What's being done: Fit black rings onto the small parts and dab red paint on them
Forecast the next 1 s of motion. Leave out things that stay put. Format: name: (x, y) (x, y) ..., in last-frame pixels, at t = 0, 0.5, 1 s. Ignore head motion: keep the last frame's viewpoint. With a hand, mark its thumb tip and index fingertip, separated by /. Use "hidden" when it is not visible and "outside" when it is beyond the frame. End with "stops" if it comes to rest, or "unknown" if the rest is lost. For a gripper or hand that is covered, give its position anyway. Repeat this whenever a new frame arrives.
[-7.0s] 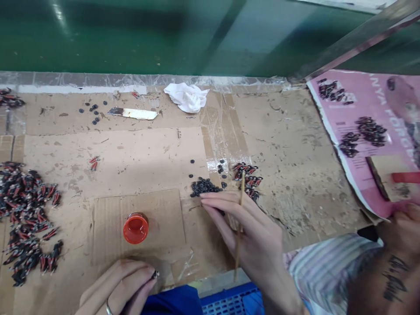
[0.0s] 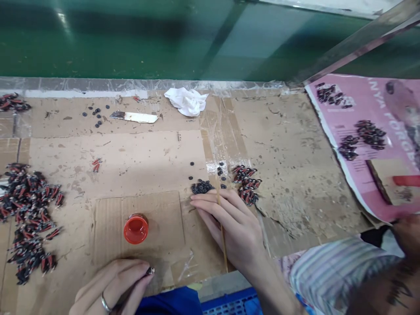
thin wooden stick: (222, 229) (216, 224) (222, 283)
right hand: (199, 210)/(192, 206) (195, 213)/(189, 208) (176, 250)/(175, 249)

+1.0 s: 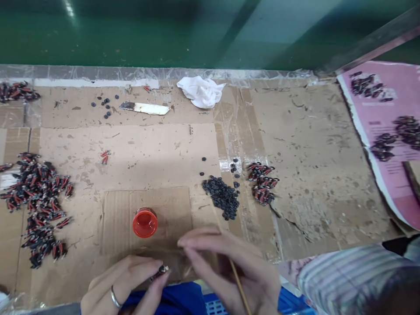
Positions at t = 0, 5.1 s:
thin wooden stick: (239, 284) (214, 260)
right hand: (187, 246)/(187, 246) (156, 231)/(154, 246)

